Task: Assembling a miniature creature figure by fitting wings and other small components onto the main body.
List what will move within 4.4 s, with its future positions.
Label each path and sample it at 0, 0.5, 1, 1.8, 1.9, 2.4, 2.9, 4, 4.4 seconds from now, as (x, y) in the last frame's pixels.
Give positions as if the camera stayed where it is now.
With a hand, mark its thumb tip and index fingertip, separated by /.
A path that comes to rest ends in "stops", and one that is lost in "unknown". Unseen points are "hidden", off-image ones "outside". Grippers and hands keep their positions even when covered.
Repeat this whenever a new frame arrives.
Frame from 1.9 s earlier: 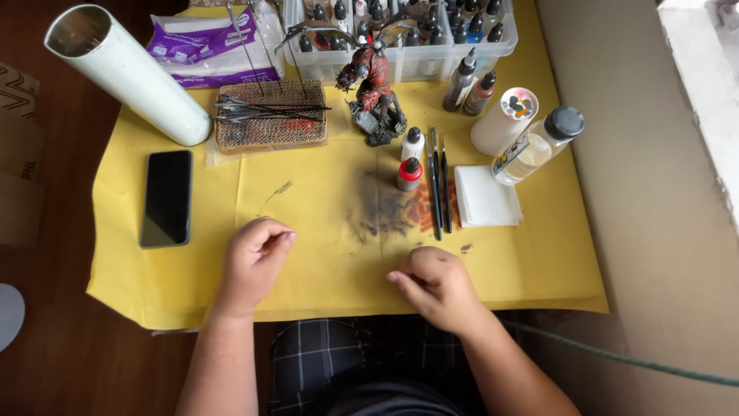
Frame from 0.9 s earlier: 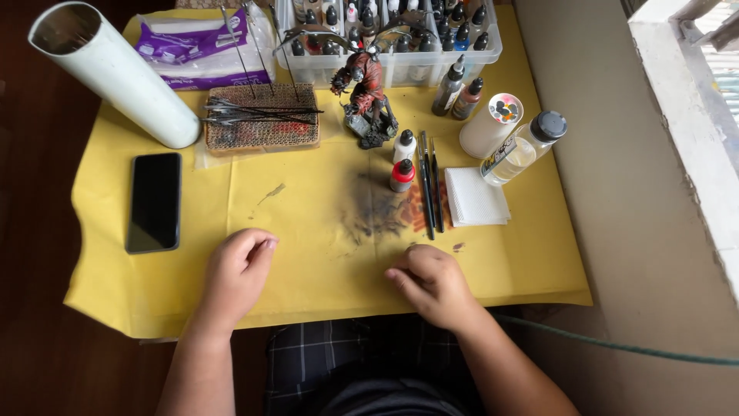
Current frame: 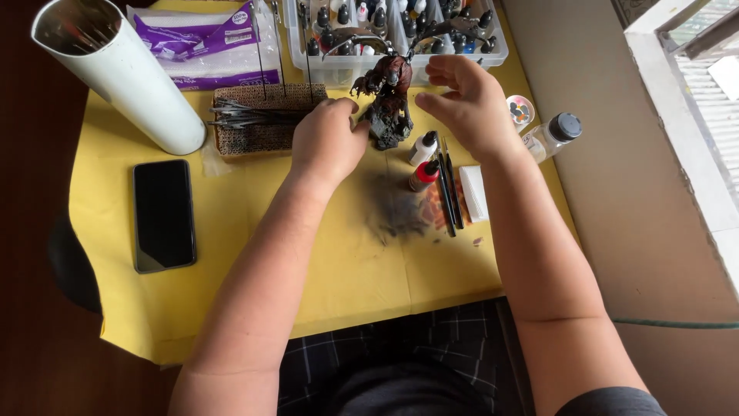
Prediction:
dark bat-like miniature wing: (453, 29) (454, 27) (455, 27) (452, 29) (452, 28) (451, 29) (442, 32) (473, 6) (495, 7)
left hand: (363, 121)/(356, 115) (359, 90)/(346, 68) (404, 86)/(373, 64) (407, 82)/(382, 64) (406, 82)/(383, 65) (406, 77)/(385, 66) (402, 83)/(381, 66) (404, 88)/(378, 69) (391, 117)/(348, 96)
right hand: (419, 99)/(429, 63) (436, 58)/(447, 17) (419, 52)/(422, 30) (416, 53)/(404, 48) (417, 53)/(405, 50) (416, 57)/(401, 51) (408, 58)/(404, 50) (436, 36)/(451, 52) (446, 25)/(433, 22)

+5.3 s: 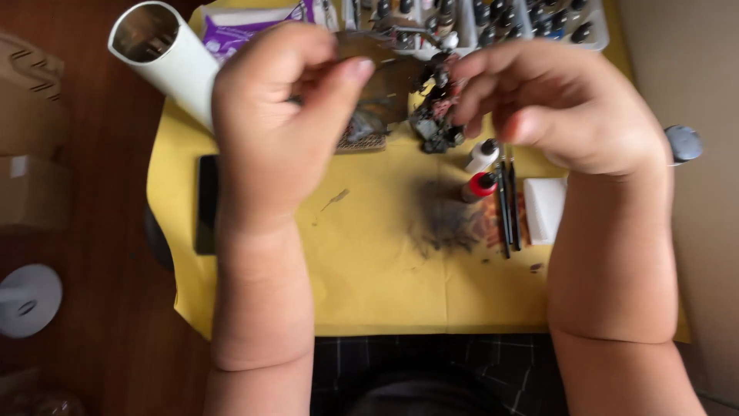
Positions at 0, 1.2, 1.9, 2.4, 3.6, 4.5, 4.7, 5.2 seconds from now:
dark bat-like miniature wing: (375, 81) (290, 208) hidden hidden hidden hidden hidden hidden
left hand: (358, 57)/(337, 73) (277, 178)/(278, 177) (422, 50)/(420, 24) (428, 45)/(420, 34) (435, 41)/(429, 31) stops
right hand: (514, 130)/(458, 73) (524, 36)/(520, 16) (447, 78)/(438, 54) stops

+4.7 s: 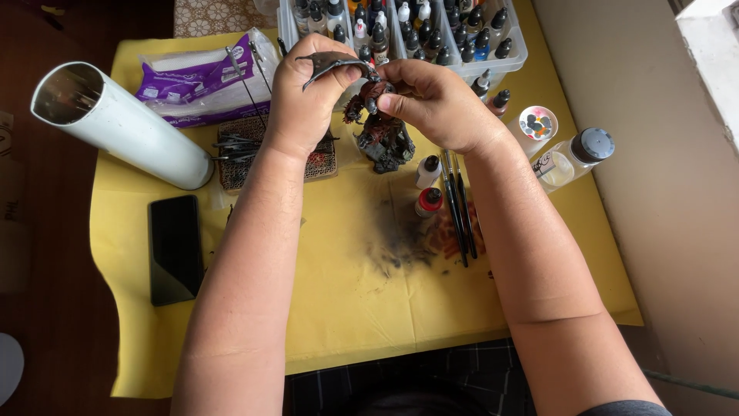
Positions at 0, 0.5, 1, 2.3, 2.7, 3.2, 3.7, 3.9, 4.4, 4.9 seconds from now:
dark bat-like miniature wing: hidden hidden hidden hidden hidden hidden (219, 249) (220, 248) (214, 221) (213, 215)
dark bat-like miniature wing: (333, 62) (335, 57) (317, 35) (249, 235) (269, 224) (252, 216) stops
left hand: (356, 68)/(352, 57) (359, 65)/(349, 57) (334, 50)/(326, 45) (242, 254)/(237, 239) (256, 236)/(247, 226) (244, 234)/(224, 230) (209, 220)/(211, 220) (211, 216)/(210, 226) (196, 195)/(194, 201) (242, 233)/(229, 222)

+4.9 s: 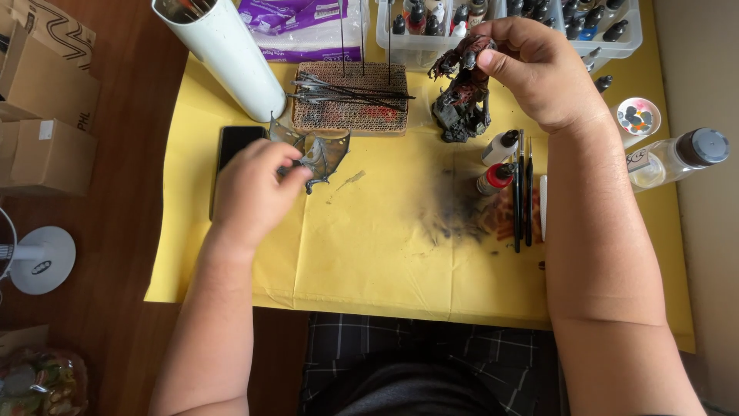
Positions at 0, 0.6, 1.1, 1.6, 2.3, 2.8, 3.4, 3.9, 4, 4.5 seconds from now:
red and black creature figure body: (469, 65) (469, 67) (470, 67) (469, 65) (474, 51) (482, 47) (496, 42) (558, 9) (546, 15) (511, 31)
left hand: (306, 172)/(296, 160) (405, 147)/(399, 123) (451, 122)/(436, 39) (448, 115)/(421, 56) (451, 108)/(431, 78) (454, 109)/(436, 85) (445, 108)/(432, 85) (448, 102)/(439, 87) (450, 102)/(443, 89) (446, 103)/(437, 84)
right hand: (479, 56)/(472, 38) (484, 60)/(472, 35) (476, 93)/(474, 27) (472, 87)/(471, 32) (476, 94)/(473, 26) (460, 71)/(471, 21) (473, 62)/(485, 13) (530, 26)/outside (513, 30)/outside (494, 50)/(503, 7)

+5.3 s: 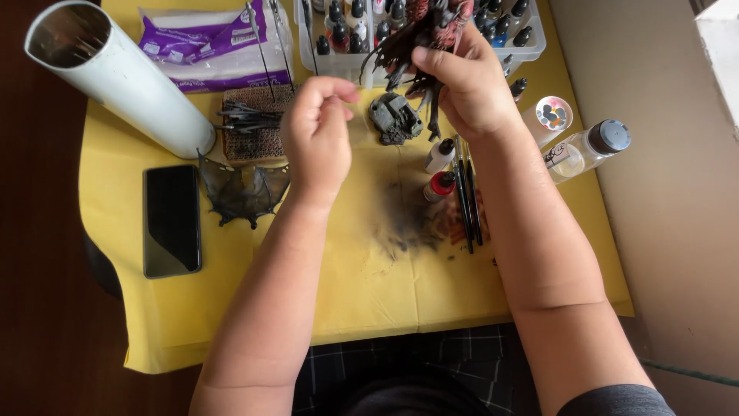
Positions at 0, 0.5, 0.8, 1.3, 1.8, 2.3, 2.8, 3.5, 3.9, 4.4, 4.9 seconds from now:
red and black creature figure body: (430, 40) (391, 88) (374, 97) (353, 84) (345, 82) (344, 78) (345, 78) (344, 78) (341, 79) (339, 79) (340, 89)
small clawed miniature arm piece: hidden hidden hidden hidden (356, 76) (375, 83) (376, 84) (378, 87) (377, 89) (374, 87) (373, 83)
left hand: (332, 100)/(354, 95) (367, 121)/(357, 63) (389, 128)/(379, 67) (364, 108)/(352, 60) (354, 101)/(342, 55) (378, 104)/(330, 43) (377, 107)/(332, 45) (371, 107)/(318, 48) (369, 111)/(322, 52) (366, 109)/(319, 50) (370, 107)/(334, 60)
right hand: (415, 57)/(409, 26) (388, 124)/(367, 82) (366, 130)/(357, 94) (365, 124)/(368, 83) (386, 112)/(388, 61) (376, 92)/(383, 72) (376, 93)/(383, 82) (382, 96)/(383, 80) (381, 102)/(384, 86) (370, 106)/(374, 72) (380, 98)/(380, 84)

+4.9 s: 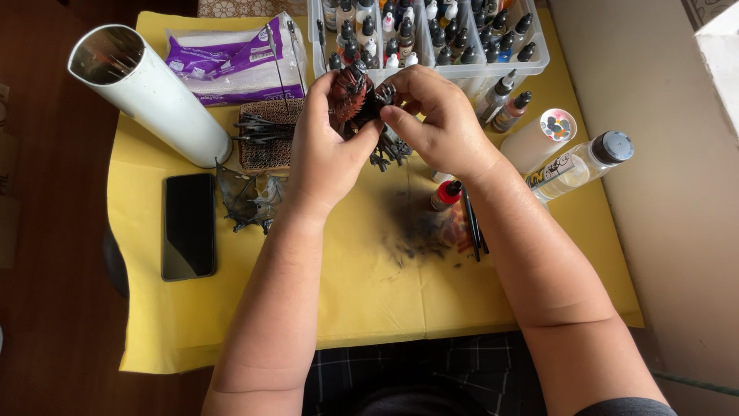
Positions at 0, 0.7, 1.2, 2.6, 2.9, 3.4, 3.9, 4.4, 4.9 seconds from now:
red and black creature figure body: (352, 102) (341, 95) (325, 133) (370, 172) (368, 172) stops
small clawed miniature arm piece: (383, 96) (413, 87) (427, 225) (414, 249) (414, 249) (414, 249) hidden hidden hidden
left hand: (380, 119)/(347, 75) (366, 113)/(327, 63) (343, 148)/(324, 105) (363, 191)/(351, 147) (363, 185)/(351, 156) (344, 164)/(338, 156) (341, 161)/(337, 152) (344, 166)/(338, 152) (340, 175)/(339, 165)
right hand: (389, 109)/(389, 97) (426, 82)/(419, 93) (432, 234)/(432, 216) (377, 165)/(367, 136) (379, 167)/(365, 139) (369, 170)/(362, 136) (371, 172)/(364, 136) (372, 173)/(364, 136) (373, 176)/(370, 134)

